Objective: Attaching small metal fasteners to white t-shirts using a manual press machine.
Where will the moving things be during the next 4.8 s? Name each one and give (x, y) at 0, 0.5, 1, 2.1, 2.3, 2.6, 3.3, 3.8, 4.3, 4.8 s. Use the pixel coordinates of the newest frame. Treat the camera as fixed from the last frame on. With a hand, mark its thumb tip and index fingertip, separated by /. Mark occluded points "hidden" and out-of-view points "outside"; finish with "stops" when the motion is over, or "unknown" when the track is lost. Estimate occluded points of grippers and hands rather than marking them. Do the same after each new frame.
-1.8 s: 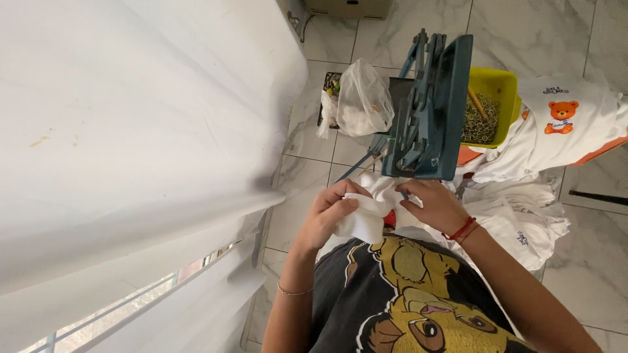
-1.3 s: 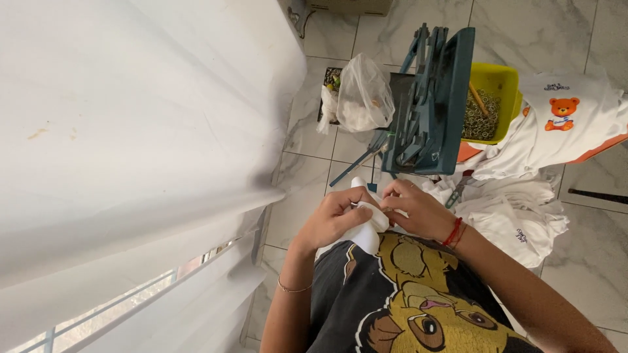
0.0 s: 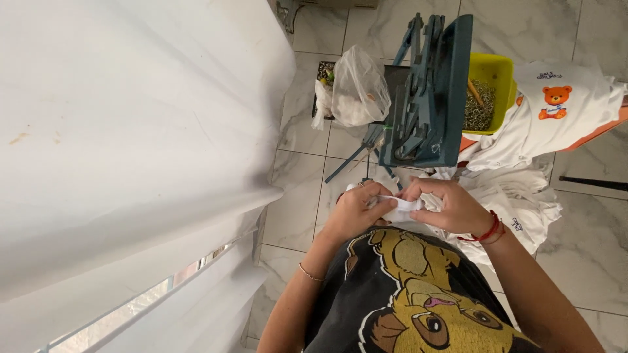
white baby t-shirt: (392, 206) (389, 177) (383, 170) (364, 163) (375, 184) (378, 204) (382, 192) (399, 202) (387, 186) (381, 197)
left hand: (398, 206)/(396, 202) (379, 163)/(377, 166) (378, 157)/(374, 159) (331, 177)/(336, 154) (332, 169)/(312, 159) (368, 196)/(356, 191) (388, 208)/(380, 204) (396, 207)/(389, 203) (378, 209)/(375, 209) (363, 204)/(361, 201)
right hand: (405, 216)/(406, 206) (394, 158)/(396, 151) (394, 153)/(398, 150) (418, 179)/(421, 185) (400, 184)/(395, 179) (398, 198)/(391, 184) (404, 192)/(401, 185) (411, 196)/(406, 187) (443, 110)/(445, 104) (442, 109)/(443, 111)

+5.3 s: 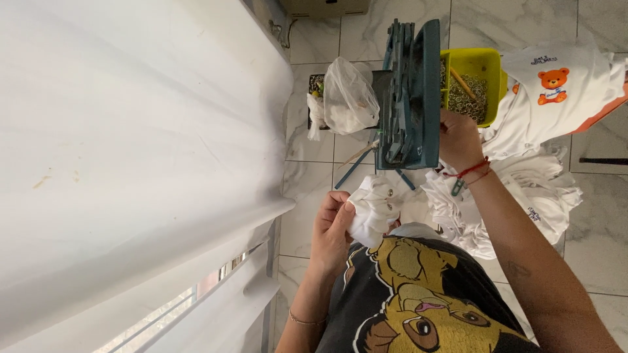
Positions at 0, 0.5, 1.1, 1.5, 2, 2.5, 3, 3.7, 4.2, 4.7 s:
white baby t-shirt: (373, 208) (372, 199) (374, 198) (371, 192) (366, 191) (367, 194) (370, 196) (365, 198) (354, 202) (352, 204)
left hand: (350, 202)/(352, 203) (352, 199)/(354, 200) (355, 195)/(357, 196) (351, 192)/(353, 191) (349, 192)/(351, 196) (349, 196)/(351, 199) (353, 198)/(355, 200) (348, 198)/(348, 197) (337, 201)/(339, 200) (335, 201)/(337, 201)
right hand: (428, 121)/(426, 134) (395, 159)/(391, 155) (399, 162)/(392, 147) (435, 119)/(436, 113) (459, 96)/(462, 102) (460, 97)/(461, 101) (469, 98)/(480, 83) (413, 137)/(416, 129) (386, 154)/(396, 157) (391, 168)/(393, 171)

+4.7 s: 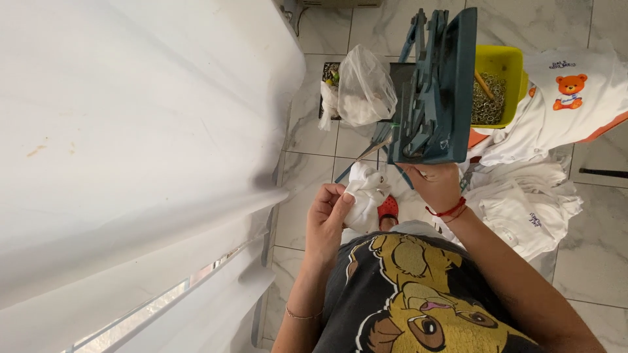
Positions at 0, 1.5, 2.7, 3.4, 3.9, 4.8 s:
white baby t-shirt: (363, 198) (360, 199) (359, 196) (397, 199) (404, 177) (398, 178)
left hand: (346, 194)/(348, 194) (349, 215)/(349, 210) (312, 201)/(298, 197) (391, 188)/(389, 186) (392, 156)/(388, 158) (388, 158)/(386, 161)
right hand: (403, 164)/(405, 168) (378, 205)/(365, 189) (390, 183)/(382, 182) (403, 181)/(400, 178) (403, 140)/(408, 141) (399, 147)/(407, 146)

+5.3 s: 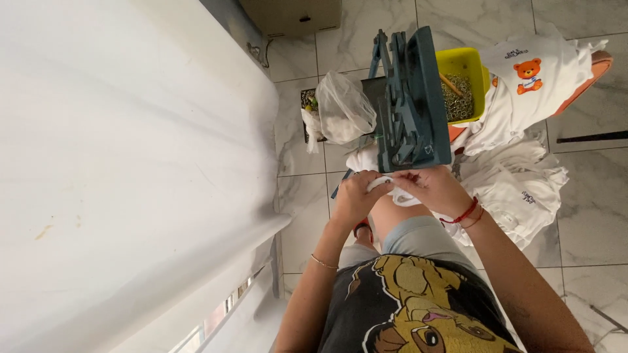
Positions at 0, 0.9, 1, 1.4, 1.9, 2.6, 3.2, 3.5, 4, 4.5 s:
white baby t-shirt: (389, 184) (401, 193) (401, 194) (397, 200) (404, 198) (404, 197) (401, 194) (398, 197) (387, 196) (389, 198)
left hand: (390, 186)/(381, 181) (386, 198)/(384, 201) (385, 199)/(383, 201) (382, 201)/(379, 204) (384, 202)/(380, 204) (387, 200)/(383, 204) (383, 198)/(381, 200) (382, 198)/(380, 202) (376, 198)/(373, 202) (374, 200)/(375, 199)
right hand: (394, 177)/(395, 178) (421, 109)/(430, 115) (420, 110)/(431, 117) (400, 168)/(414, 179) (413, 146)/(418, 160) (445, 112)/(443, 103) (451, 103)/(451, 103) (410, 136)/(408, 133) (396, 154)/(398, 152) (402, 200)/(393, 187)

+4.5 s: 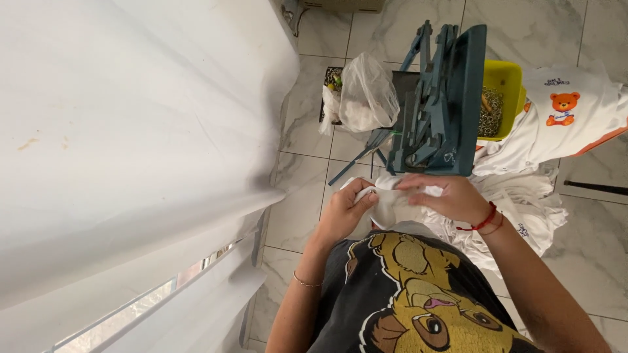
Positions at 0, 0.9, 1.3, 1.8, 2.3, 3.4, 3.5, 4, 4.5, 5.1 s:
white baby t-shirt: (391, 196) (394, 196) (375, 186) (376, 179) (376, 185) (398, 205) (398, 206) (383, 191) (379, 200) (398, 200)
left hand: (375, 194)/(376, 194) (390, 192)/(387, 188) (391, 165)/(389, 165) (391, 162)/(375, 173) (394, 157)/(380, 164) (399, 190)/(395, 191) (400, 191)/(397, 190) (396, 203)/(390, 200) (395, 203)/(392, 201) (388, 193)/(390, 191)
right hand: (404, 201)/(397, 186) (407, 197)/(402, 189) (399, 158)/(406, 155) (402, 159)/(417, 144) (398, 167)/(419, 143) (402, 192)/(403, 190) (401, 193)/(403, 191) (405, 160)/(416, 172) (403, 160)/(405, 166) (403, 212)/(403, 189)

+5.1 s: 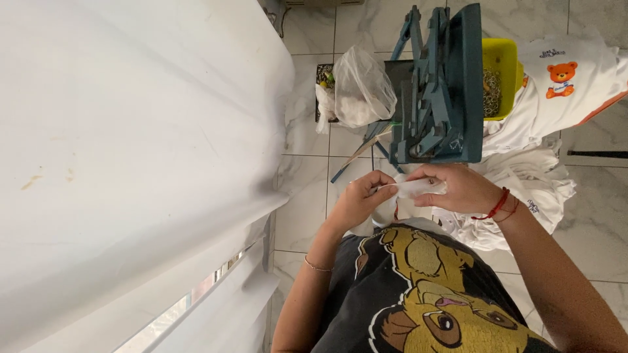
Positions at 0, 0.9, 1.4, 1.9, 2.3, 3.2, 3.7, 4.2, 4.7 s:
white baby t-shirt: (404, 194) (407, 190) (385, 179) (389, 174) (384, 178) (421, 189) stops
left hand: (394, 189)/(395, 187) (404, 186)/(404, 181) (396, 156)/(392, 160) (398, 156)/(384, 162) (390, 157)/(377, 162) (417, 178)/(407, 185) (420, 187)/(418, 191) (421, 193)/(419, 196) (420, 193)/(418, 198)
right hand: (411, 205)/(408, 183) (410, 197)/(410, 180) (404, 150)/(412, 152) (411, 147)/(427, 127) (408, 154)/(411, 159) (422, 180)/(429, 182) (469, 101)/(464, 109) (442, 92)/(442, 102) (453, 96)/(446, 99)

